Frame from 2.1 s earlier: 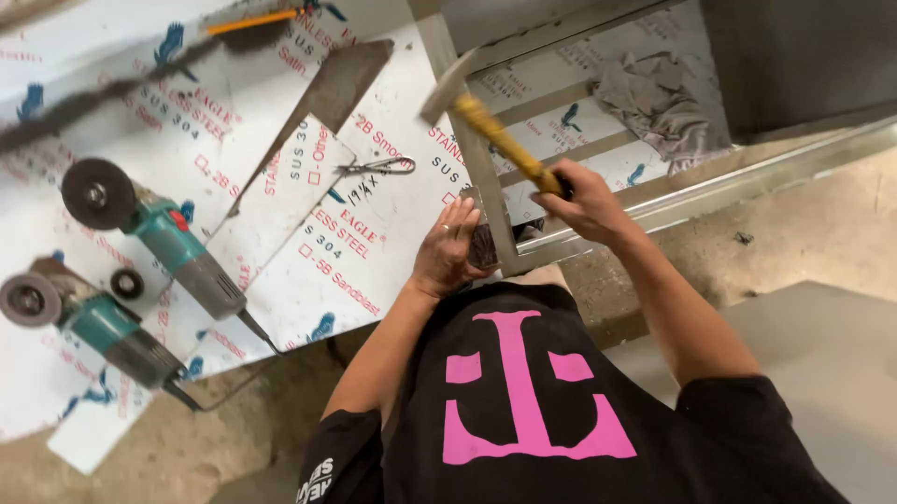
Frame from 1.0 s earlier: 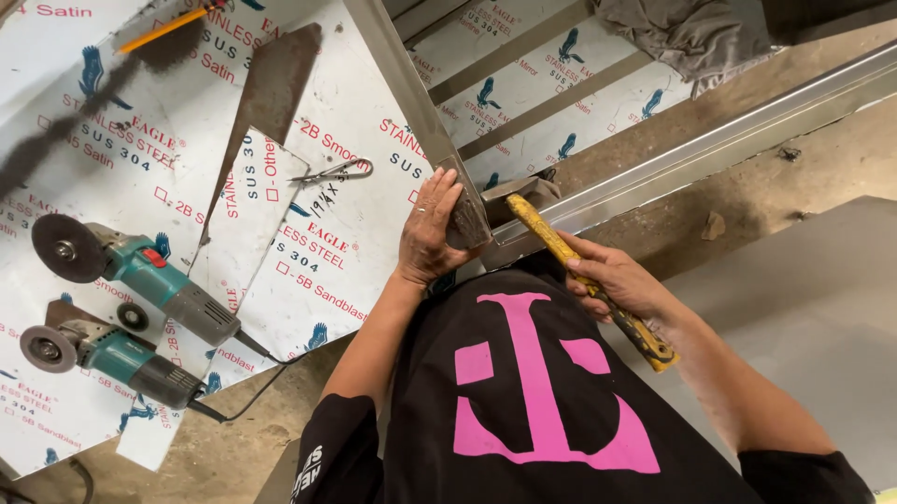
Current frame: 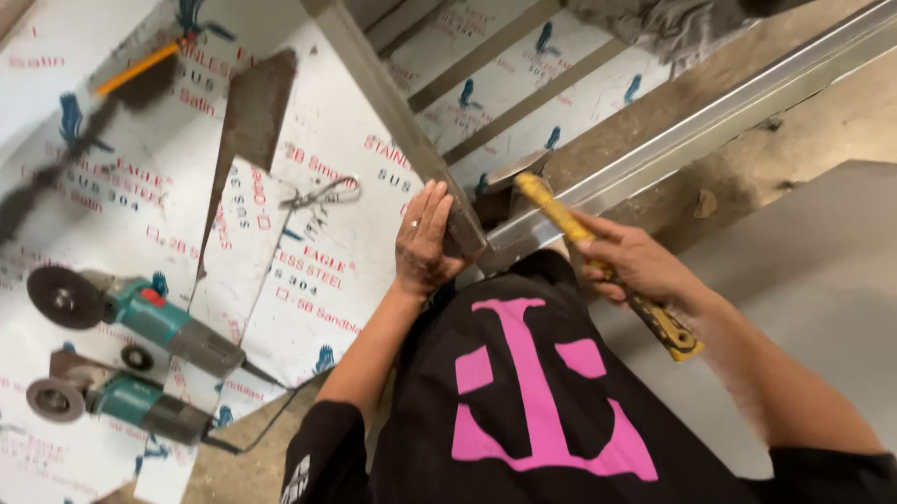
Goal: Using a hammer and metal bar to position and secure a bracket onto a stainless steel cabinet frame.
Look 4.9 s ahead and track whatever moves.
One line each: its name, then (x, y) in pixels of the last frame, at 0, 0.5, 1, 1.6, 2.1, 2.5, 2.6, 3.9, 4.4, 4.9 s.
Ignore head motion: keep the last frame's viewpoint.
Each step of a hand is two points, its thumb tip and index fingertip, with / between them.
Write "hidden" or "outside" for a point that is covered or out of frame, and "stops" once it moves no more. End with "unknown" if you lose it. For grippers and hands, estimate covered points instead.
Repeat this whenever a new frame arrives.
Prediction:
yellow-handled hammer: (583, 241) (613, 233) (559, 271) (589, 264) (587, 263) (577, 261) (553, 280) (626, 215) (587, 244) (600, 236)
short dark metal bar: (462, 225) (464, 227) (466, 230) (464, 239) (463, 238) (465, 235) (465, 239) (474, 217) (478, 217) (481, 221)
left hand: (481, 242)/(451, 200) (485, 244)/(451, 201) (485, 247)/(453, 201) (479, 251)/(449, 202) (478, 252)/(446, 203) (478, 252)/(447, 205) (479, 252)/(448, 204) (483, 231)/(460, 184) stops
right hand: (584, 253)/(568, 216) (598, 241)/(592, 205) (569, 273)/(569, 232) (587, 282)/(582, 260) (577, 263)/(582, 221) (557, 274)/(565, 231) (550, 276)/(554, 234) (613, 209)/(589, 186) (578, 234)/(556, 208) (610, 204)/(604, 199)

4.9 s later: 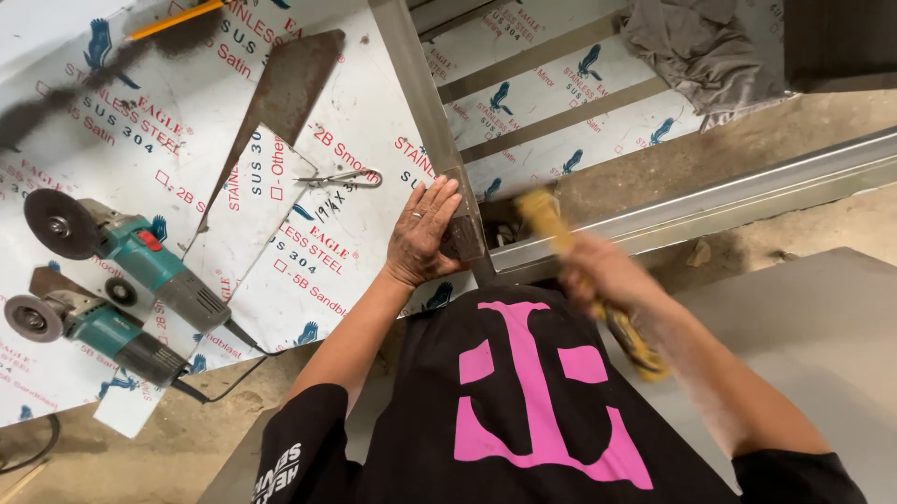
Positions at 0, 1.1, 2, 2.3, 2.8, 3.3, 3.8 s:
yellow-handled hammer: (575, 266) (613, 228) (558, 270) (540, 282) (574, 275) (547, 290) (593, 286)
right hand: (590, 238)/(586, 231) (607, 217)/(601, 192) (543, 271)/(546, 230) (524, 283)/(532, 237) (552, 284)/(572, 244) (530, 292)/(543, 246) (576, 292)/(577, 287)

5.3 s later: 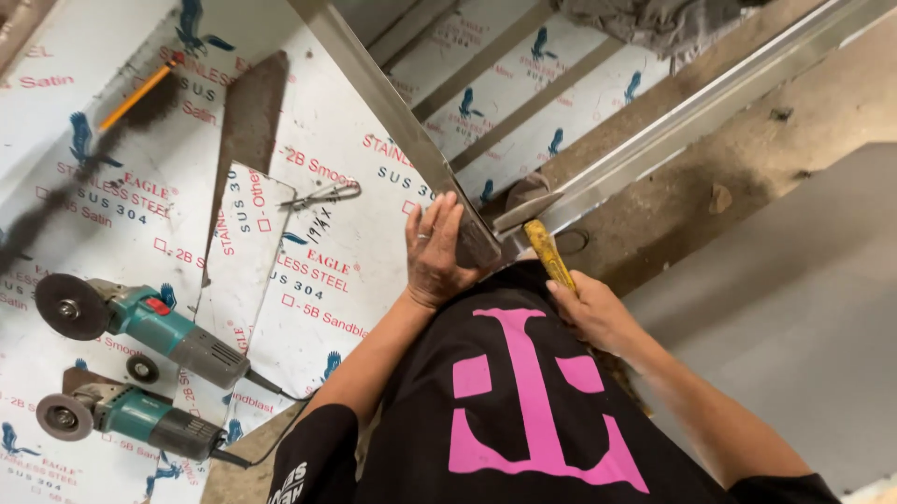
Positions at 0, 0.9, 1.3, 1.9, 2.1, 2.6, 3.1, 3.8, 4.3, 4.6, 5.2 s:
yellow-handled hammer: (561, 277) (542, 205) (576, 162) (578, 163) (559, 175) (550, 181) (597, 145) (545, 215) (559, 218) (553, 232) (553, 233)
short dark metal bar: (475, 235) (435, 177) (436, 174) (439, 179) (436, 172) (435, 175) (436, 175) (433, 177) (439, 197) stops
left hand: (496, 252)/(457, 206) (454, 198)/(414, 142) (458, 193)/(414, 140) (457, 193)/(417, 141) (453, 192)/(416, 140) (456, 195)/(414, 141) (452, 194)/(414, 144) (453, 196)/(410, 145) (459, 210)/(416, 162) (465, 214)/(419, 164) (469, 213)/(420, 163)
right hand: (551, 281)/(562, 293) (518, 186)/(534, 204) (548, 140)/(563, 157) (554, 143)/(572, 158) (534, 151)/(552, 170) (527, 174)/(553, 189) (560, 146)/(575, 173) (524, 200)/(538, 219) (537, 201)/(552, 220) (534, 213)/(548, 229) (533, 220)/(547, 235)

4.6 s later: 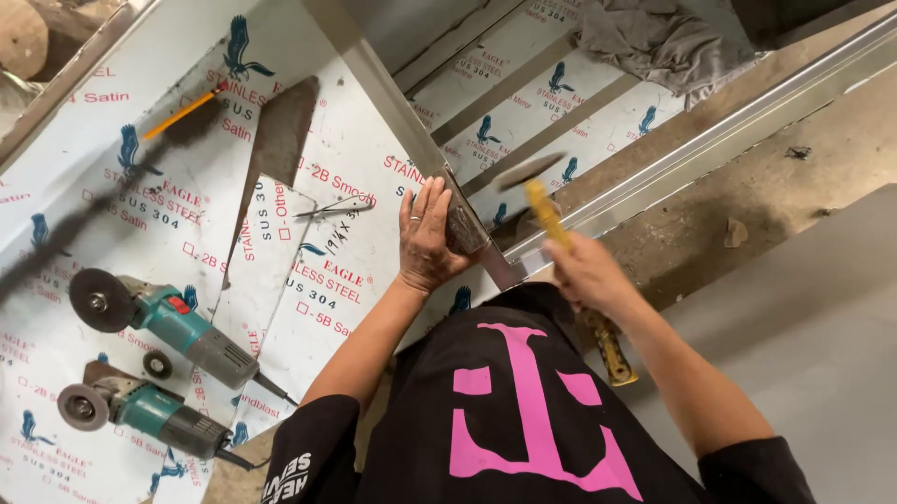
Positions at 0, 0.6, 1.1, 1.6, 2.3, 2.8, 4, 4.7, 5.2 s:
yellow-handled hammer: (568, 259) (568, 260) (594, 218) (527, 174) (517, 128) (520, 132) (531, 113) (538, 77) (535, 55)
short dark metal bar: (464, 220) (465, 218) (449, 202) (404, 150) (381, 123) (387, 121) (375, 100) (367, 97) (374, 100)
left hand: (485, 236)/(446, 186) (488, 236)/(447, 186) (473, 222)/(432, 171) (431, 170)/(387, 118) (383, 121)/(364, 113) (383, 115)/(371, 110) (371, 101)/(361, 87) stops
right hand: (550, 240)/(563, 257) (549, 246)/(561, 262) (572, 209)/(583, 223) (503, 166)/(512, 173) (491, 106)/(495, 123) (491, 117)/(500, 131) (487, 98)/(497, 112) (509, 63)/(522, 77) (505, 31)/(514, 49)

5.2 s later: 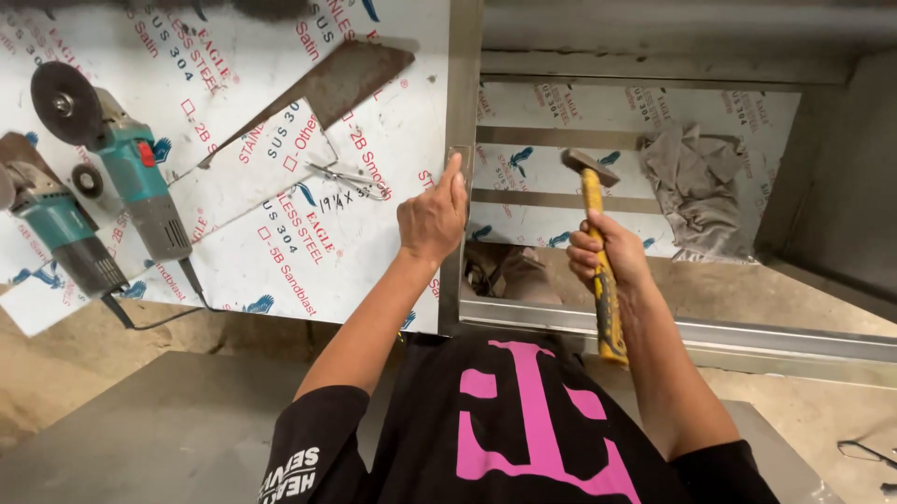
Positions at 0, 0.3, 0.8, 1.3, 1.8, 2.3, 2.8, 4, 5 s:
yellow-handled hammer: (598, 245) (550, 256) (560, 264) (533, 266) (536, 245) (601, 225) (607, 219) (594, 188) (589, 175)
short dark metal bar: (460, 176) (460, 169) (456, 166) (460, 168) (456, 154) (459, 148) (458, 136) (457, 91) (464, 69)
left hand: (459, 175)/(458, 153) (455, 170)/(452, 149) (454, 168)/(451, 147) (456, 163)/(455, 142) (453, 158)/(451, 139) (455, 150)/(453, 131) (454, 134)/(452, 116) (454, 90)/(453, 76) (459, 67)/(459, 57)
right hand: (592, 208)/(588, 227) (538, 221)/(538, 241) (544, 229)/(538, 250) (509, 240)/(525, 258) (523, 219)/(530, 243) (606, 188)/(602, 204) (604, 186)/(602, 205) (590, 150)/(590, 167) (584, 139)/(584, 164)

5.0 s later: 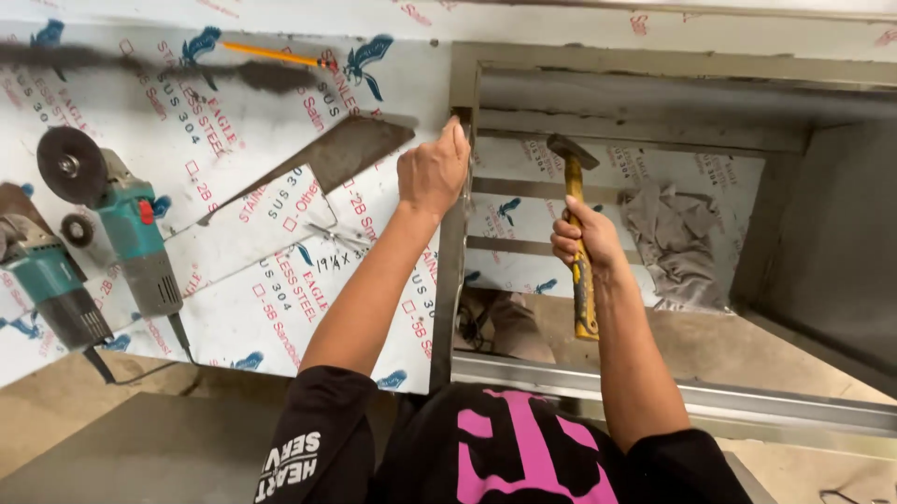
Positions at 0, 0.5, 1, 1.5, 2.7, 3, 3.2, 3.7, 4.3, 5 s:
yellow-handled hammer: (579, 230) (560, 228) (533, 211) (539, 194) (527, 186) (555, 193) (533, 187) (540, 223) (572, 265) (564, 390)
short dark metal bar: (462, 136) (469, 140) (456, 106) (466, 94) (461, 87) (463, 87) (466, 87) (462, 109) (469, 127) (473, 255)
left hand: (458, 134)/(457, 125) (462, 119)/(456, 131) (458, 103)/(453, 123) (463, 74)/(457, 98) (462, 72)/(453, 94) (463, 73)/(454, 94) (464, 75)/(455, 94) (461, 96)/(453, 111) (472, 108)/(462, 120) (471, 278)/(481, 221)
right hand: (573, 197)/(574, 220) (551, 196)/(563, 226) (515, 177)/(528, 200) (518, 161)/(532, 179) (504, 155)/(522, 173) (546, 157)/(551, 177) (515, 157)/(526, 176) (521, 194)/(532, 207) (553, 258)/(554, 255) (546, 388)/(548, 406)

